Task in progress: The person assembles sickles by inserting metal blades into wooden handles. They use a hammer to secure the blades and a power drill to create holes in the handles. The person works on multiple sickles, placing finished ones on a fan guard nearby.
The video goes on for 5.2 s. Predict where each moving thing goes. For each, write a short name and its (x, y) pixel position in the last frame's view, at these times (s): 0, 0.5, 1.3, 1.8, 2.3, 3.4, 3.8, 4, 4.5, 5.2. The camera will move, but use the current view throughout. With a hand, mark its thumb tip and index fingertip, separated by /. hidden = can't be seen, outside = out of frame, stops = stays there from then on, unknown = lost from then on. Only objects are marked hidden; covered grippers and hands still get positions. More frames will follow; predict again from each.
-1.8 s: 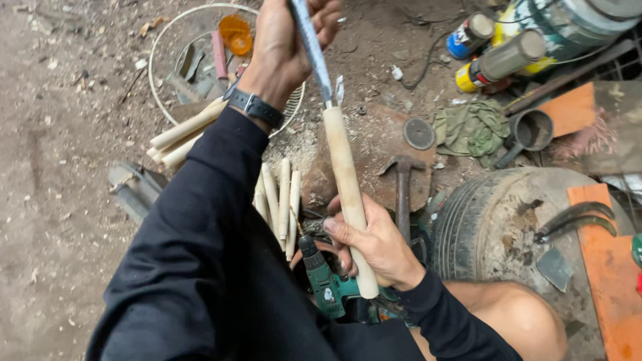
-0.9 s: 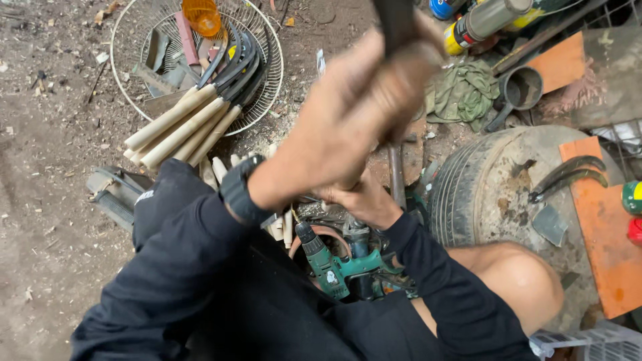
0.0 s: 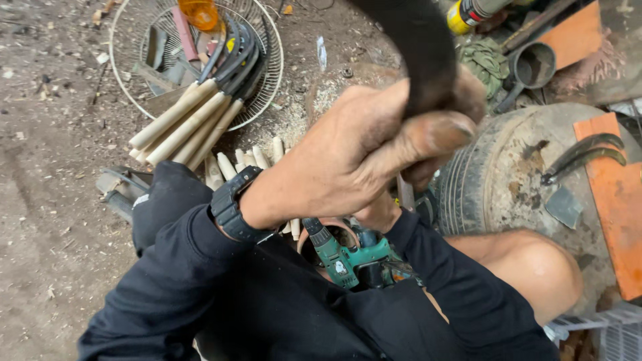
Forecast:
curved metal sickle blade: (423, 42) (455, 63) (418, 84) (468, 31) (367, 34) (281, 2) (298, 65) (285, 47) (288, 53) (293, 51)
pale wooden sickle handle: hidden hidden hidden (353, 143) (354, 137) (344, 230) (333, 207) (329, 198) (323, 182) (318, 187)
left hand: (424, 136)/(451, 127) (458, 159)/(473, 153) (504, 193)/(486, 173) (486, 76)/(469, 67) outside/(359, 2) outside outside outside outside outside
right hand: (334, 200)/(332, 185) (333, 231)/(315, 211) (354, 176)/(356, 153) (370, 122)/(367, 117) (334, 124)/(339, 117) (306, 162)/(300, 154) (316, 140)/(292, 144) (360, 126)/(292, 144) (299, 177)/(308, 158) (298, 186)/(301, 159)

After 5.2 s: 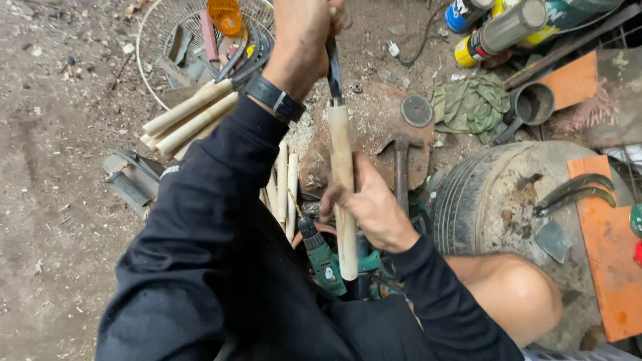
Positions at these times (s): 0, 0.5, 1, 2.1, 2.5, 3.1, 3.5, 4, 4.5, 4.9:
curved metal sickle blade: (333, 65) (325, 63) (394, 73) (389, 292) (439, 53) (407, 76) (415, 86) (426, 66) (358, 183) (398, 191)
pale wooden sickle handle: (343, 191) (338, 183) (359, 183) (434, 163) (387, 174) (371, 186) (375, 184) (377, 183) (385, 178) (391, 174)
left hand: outside/(322, 9) outside/(310, 11) (405, 8)/(417, 39) (422, 274)/(431, 271) (475, 104)/(467, 122) (410, 39)/(418, 54) (423, 51)/(422, 64) (440, 107)/(445, 112) (449, 236)/(426, 227) (446, 209)/(427, 208)
right hand: (327, 186)/(329, 164) (335, 188)/(328, 164) (338, 170)/(341, 157) (410, 146)/(420, 137) (363, 166)/(359, 155) (348, 180)/(345, 174) (351, 178)/(349, 173) (351, 176)/(349, 171) (368, 192)/(365, 170) (366, 173)/(368, 156)

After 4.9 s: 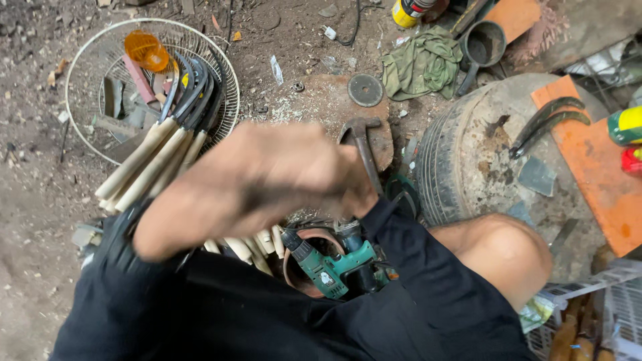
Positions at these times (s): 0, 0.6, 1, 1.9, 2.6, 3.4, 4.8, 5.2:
curved metal sickle blade: (286, 198) (374, 53) (392, 50) (338, 90) (262, 53) (247, 71) (280, 25) (325, 55)
pale wooden sickle handle: (336, 162) (344, 154) (349, 153) (337, 151) (313, 167) (289, 227) (303, 193) (315, 131)
left hand: (338, 203)/(327, 205) (386, 137)/(376, 121) (400, 133)/(383, 117) (365, 139)/(371, 124) (241, 59)/(282, 111) outside/(236, 8) (297, 49)/(301, 39) (330, 3)/(339, 2)
right hand: (303, 171)/(300, 153) (318, 149)/(316, 137) (333, 153)/(325, 144) (315, 147)/(316, 124) (279, 159)/(289, 152) (268, 184)/(257, 161) (279, 175)/(290, 173) (288, 125)/(304, 128)

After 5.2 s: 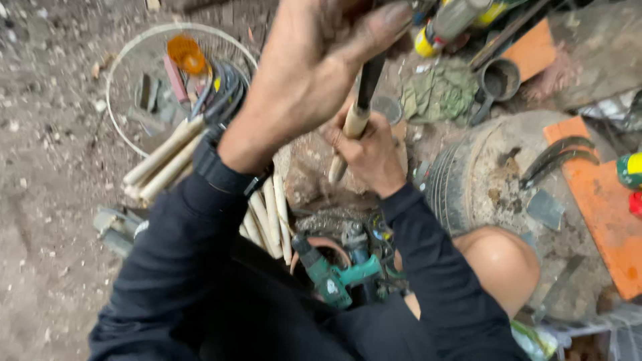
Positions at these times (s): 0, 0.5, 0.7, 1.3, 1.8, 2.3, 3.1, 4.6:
curved metal sickle blade: (373, 68) (326, 62) (324, 63) (298, 44) (310, 63) (377, 83) (385, 30) (320, 35)
pale wooden sickle handle: (347, 140) (342, 195) (345, 198) (350, 229) (348, 227) (356, 142) (338, 141) (344, 194)
left hand: (384, 26)/(389, 27) (328, 21)/(335, 40) (328, 23)/(333, 41) (271, 16)/(322, 53) (298, 32)/(312, 46) (401, 50)/(405, 57) (393, 94)/(392, 94) (296, 39)/(316, 66)
right hand: (324, 132)/(337, 138) (315, 161)/(329, 158) (319, 165)/(330, 159) (341, 159)/(312, 145) (336, 167)/(311, 138) (335, 128)/(340, 130) (328, 134)/(326, 134) (343, 126)/(320, 99)

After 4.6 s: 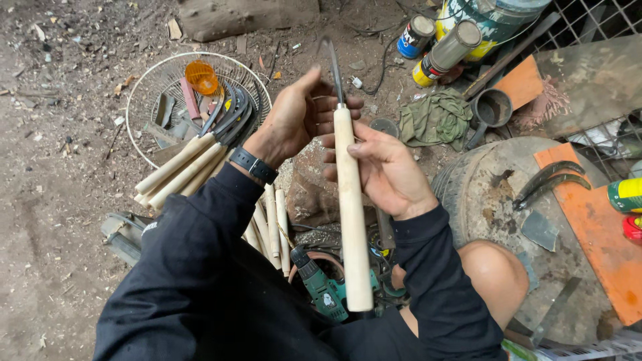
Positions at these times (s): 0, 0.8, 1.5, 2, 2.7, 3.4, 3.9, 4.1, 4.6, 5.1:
curved metal sickle blade: (334, 65) (363, 41) (357, 42) (355, 44) (372, 35) (278, 87) (238, 122) (240, 120) (242, 125) (234, 118)
pale wooden sickle handle: (351, 209) (358, 186) (342, 185) (340, 186) (340, 177) (247, 164) (208, 168) (211, 165) (210, 172) (197, 180)
left hand: (311, 67)/(328, 91) (332, 91)/(348, 104) (353, 129)/(353, 115) (354, 133)/(352, 118) (351, 146)/(353, 142) (259, 167)/(247, 162) (205, 173)/(204, 166) (205, 166)/(203, 159) (209, 175)/(208, 161) (266, 191)/(263, 192)
right hand: (353, 146)/(331, 121) (344, 160)/(353, 111) (349, 156)/(351, 117) (351, 159)/(348, 117) (362, 150)/(364, 114) (370, 208)/(366, 184) (364, 213)/(357, 190) (364, 212)/(358, 189) (361, 217)/(353, 191) (355, 224)/(348, 199)

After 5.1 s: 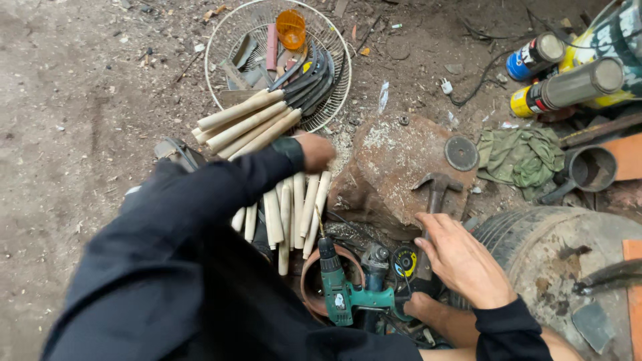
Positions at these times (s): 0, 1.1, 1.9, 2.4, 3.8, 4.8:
left hand: (327, 167)/(324, 166) (402, 231)/(403, 218) (392, 239)/(396, 227) stops
right hand: (418, 241)/(419, 213) (398, 243)/(400, 232) (402, 245)/(403, 240) (401, 249)/(401, 239) (399, 253)/(400, 244) (400, 255)/(401, 245)

